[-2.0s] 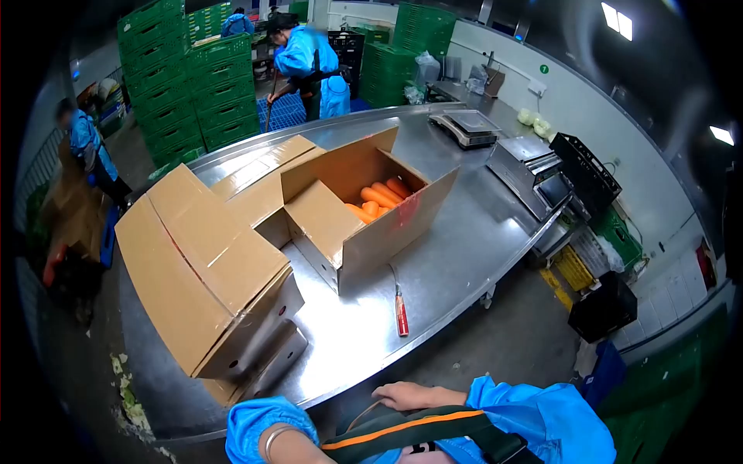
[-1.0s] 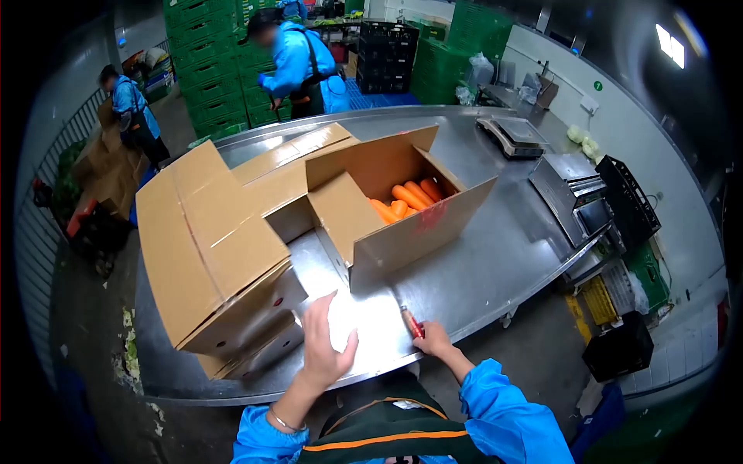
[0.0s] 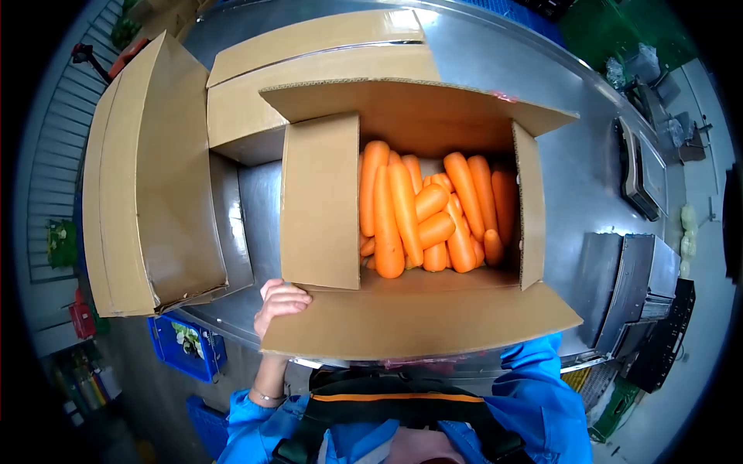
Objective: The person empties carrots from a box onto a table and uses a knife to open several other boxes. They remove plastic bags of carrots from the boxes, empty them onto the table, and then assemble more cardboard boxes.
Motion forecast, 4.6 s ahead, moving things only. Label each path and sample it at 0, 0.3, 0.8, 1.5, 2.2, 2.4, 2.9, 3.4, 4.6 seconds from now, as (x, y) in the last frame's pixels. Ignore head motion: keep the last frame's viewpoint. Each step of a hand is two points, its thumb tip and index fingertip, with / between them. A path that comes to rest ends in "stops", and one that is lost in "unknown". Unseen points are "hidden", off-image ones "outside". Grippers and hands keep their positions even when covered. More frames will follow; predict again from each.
open cardboard carrot box: (412, 220) (407, 246) (447, 277) (413, 268) (355, 390) (355, 390) (355, 390) (355, 390) (348, 358)
large orange carrot: (387, 223) (387, 223) (388, 237) (288, 294) (272, 309) (279, 306) (280, 318) (285, 330) (285, 330)
left hand: (306, 315)/(301, 307) (337, 382)/(338, 340) (397, 207)/(405, 191) (240, 395)/(217, 366) (256, 339)/(250, 323) (257, 331)/(253, 317) (265, 338)/(255, 318) (352, 411)/(367, 356) (266, 308)/(220, 273)
right hand: (508, 235)/(505, 229) (615, 267)/(619, 252) (500, 348)/(502, 343) (490, 339)/(489, 334) outside outside (687, 287)/(689, 275) (571, 329)/(589, 301) (504, 336)/(513, 315)

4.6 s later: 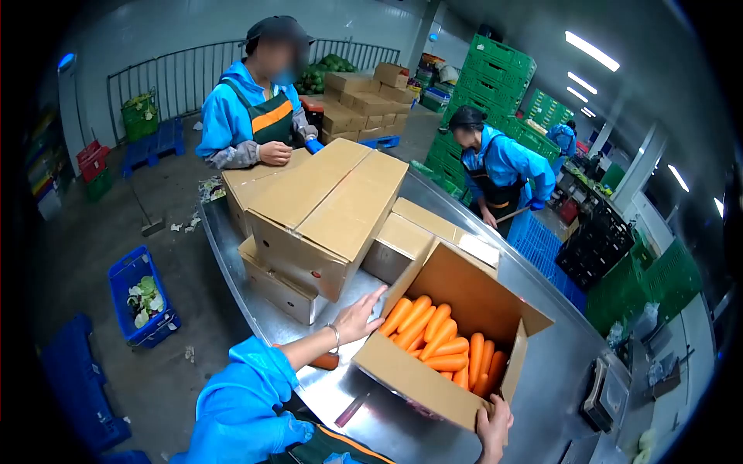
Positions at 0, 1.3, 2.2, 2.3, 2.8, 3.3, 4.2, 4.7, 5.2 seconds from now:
open cardboard carrot box: (447, 336) (455, 339) (453, 337) (449, 337) (444, 347) (486, 339) (516, 379) (500, 321) (395, 258)
pile of carrots: (443, 343) (443, 343) (443, 343) (443, 343) (446, 348) (480, 316) (481, 381) (480, 406) (480, 406)
left hand: (383, 320)/(384, 286) (387, 322)/(384, 314) (390, 316)/(379, 315) (390, 316)/(379, 317) (392, 318)/(388, 316) (582, 329)/(576, 323) (636, 388)/(632, 382) (648, 350)/(648, 338) (414, 101)/(424, 83)
right hand: (483, 410)/(492, 399) (281, 398)/(272, 357) (485, 389)/(520, 367) (481, 392)/(517, 367) (514, 391)/(507, 391) (509, 409)/(496, 397) (482, 428)/(476, 414) (479, 419)/(470, 406) (461, 438)/(452, 437)

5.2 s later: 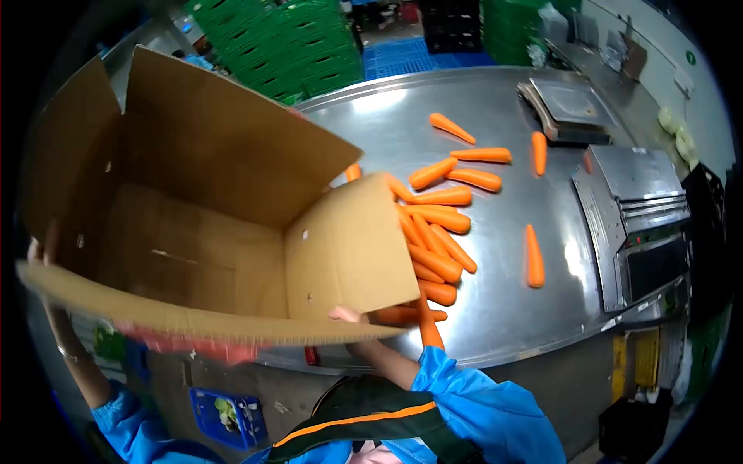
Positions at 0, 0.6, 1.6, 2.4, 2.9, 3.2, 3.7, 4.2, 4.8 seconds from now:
open cardboard carrot box: (221, 220) (242, 433) (303, 427) stops
large orange carrot: (257, 332) (257, 332) (257, 332) (262, 330) (325, 428) (309, 437) stops
orange carrot: (430, 328) (430, 328) (430, 328) (478, 292) (475, 292) (473, 291) (470, 291) (470, 291) (496, 253)
left hand: (53, 249)/(53, 231) outside (258, 447)/(253, 442) (248, 338)/(231, 329) (276, 447)/(282, 439) (289, 433)/(296, 435) (274, 402)/(281, 403) (292, 313)/(273, 277) (415, 273)/(386, 240)
right hand: (331, 314)/(327, 318) (260, 436)/(261, 428) (385, 317)/(388, 300) (469, 308)/(484, 286) (241, 324)/(232, 302) (126, 264)/(111, 227) (281, 344)/(277, 338) (467, 317)/(486, 303) (476, 258)/(464, 252)

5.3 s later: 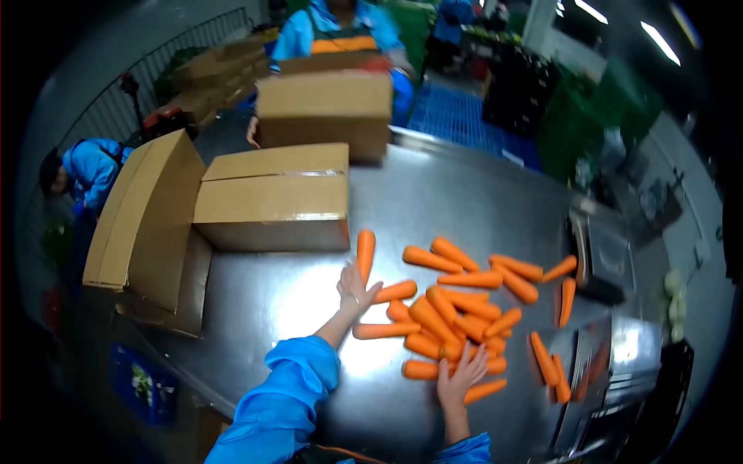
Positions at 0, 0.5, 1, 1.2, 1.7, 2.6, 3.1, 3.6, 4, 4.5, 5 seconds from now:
red-handled curved knife: (271, 386) (271, 386) (271, 386) (271, 386) (264, 384) (296, 372) (516, 275) (270, 326) (206, 312) (207, 331) (231, 302)
taped cardboard box: (145, 220) (145, 220) (145, 220) (145, 220) (145, 220) (145, 220) (145, 220) (145, 220) (137, 221) (179, 232) (183, 244)
orange carrot: (365, 255) (365, 255) (365, 255) (365, 255) (310, 339) hidden hidden hidden hidden hidden hidden
left hand: (375, 282)/(357, 260) (425, 329)/(426, 303) (341, 373)/(339, 351) (300, 402)/(274, 375) (259, 407)/(238, 386) (239, 397)/(232, 370) (157, 345)/(161, 342) (73, 292)/(64, 285) (83, 282)/(91, 272) (92, 197)/(96, 192) (116, 170)/(125, 166)
right hand: (449, 363)/(475, 346) (478, 265)/(493, 236) (408, 373)/(413, 353) (404, 400)/(408, 387) (301, 364)/(308, 337) (270, 373)/(273, 375) (436, 324)/(439, 285) (249, 357)/(256, 358) (177, 335)/(187, 329) (192, 303)/(195, 306) (209, 297)/(203, 297)

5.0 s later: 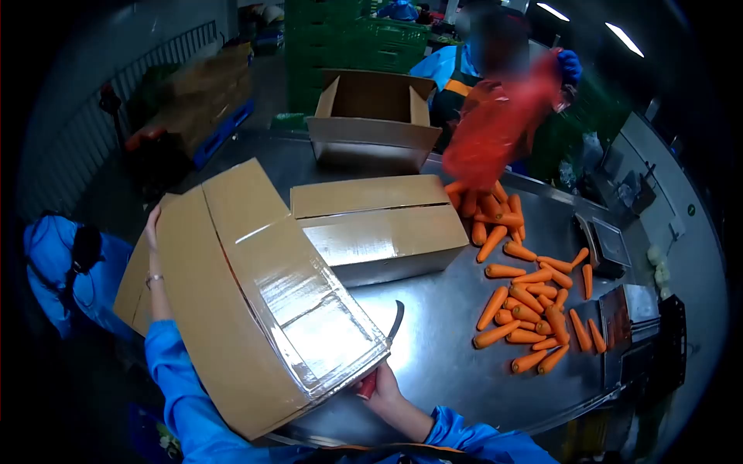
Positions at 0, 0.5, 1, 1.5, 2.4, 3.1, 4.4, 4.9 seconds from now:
red-handled curved knife: (385, 346) (449, 295) (508, 376) (523, 371) (550, 346) (551, 363) (535, 408) (511, 397)
taped cardboard box: (267, 296) (318, 352) (360, 374) (386, 403) (429, 406) (434, 402) (421, 404) (429, 414)
left hand: (155, 208)/(171, 201) (159, 371)/(168, 351) (261, 453)/(248, 424) outside outside outside outside outside
right hand: (377, 349)/(360, 352) (450, 337)/(434, 341) (501, 380)/(485, 384) (509, 378)/(499, 376) (538, 356)/(532, 359) (546, 363)/(538, 371) (531, 419)/(520, 404) (505, 402)/(484, 390)

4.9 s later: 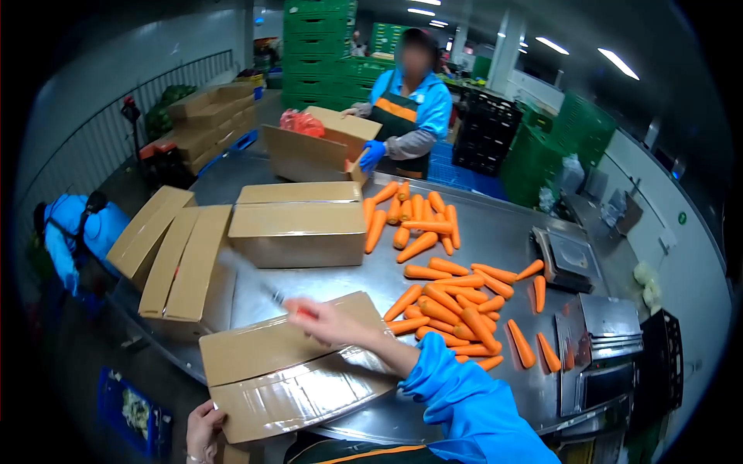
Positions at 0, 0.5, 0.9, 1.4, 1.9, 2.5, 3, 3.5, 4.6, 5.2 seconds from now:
red-handled curved knife: (274, 295) (228, 375) (229, 382) (235, 374) (235, 374) (237, 375) (236, 373) (242, 372) (332, 301) (328, 312)
taped cardboard box: (296, 369) (273, 370) (259, 375) (257, 371) (276, 370) (278, 371) (277, 371) (249, 372) (297, 359) (294, 362)
left hand: (223, 411)/(224, 403) (225, 414)/(216, 401) (225, 413)/(214, 401) (223, 412)/(212, 401) (224, 414)/(214, 403) (230, 415)/(214, 409) (232, 416)/(214, 409) (227, 413)/(213, 410) (215, 383)/(217, 368) (210, 387)/(222, 367)
right hand: (293, 319)/(287, 310) (246, 381)/(235, 367) (249, 386)/(236, 375) (253, 375)/(244, 367) (251, 376)/(240, 368) (255, 377)/(242, 368) (256, 373)/(242, 367) (258, 369)/(245, 365) (350, 326)/(351, 310) (345, 337)/(344, 318)

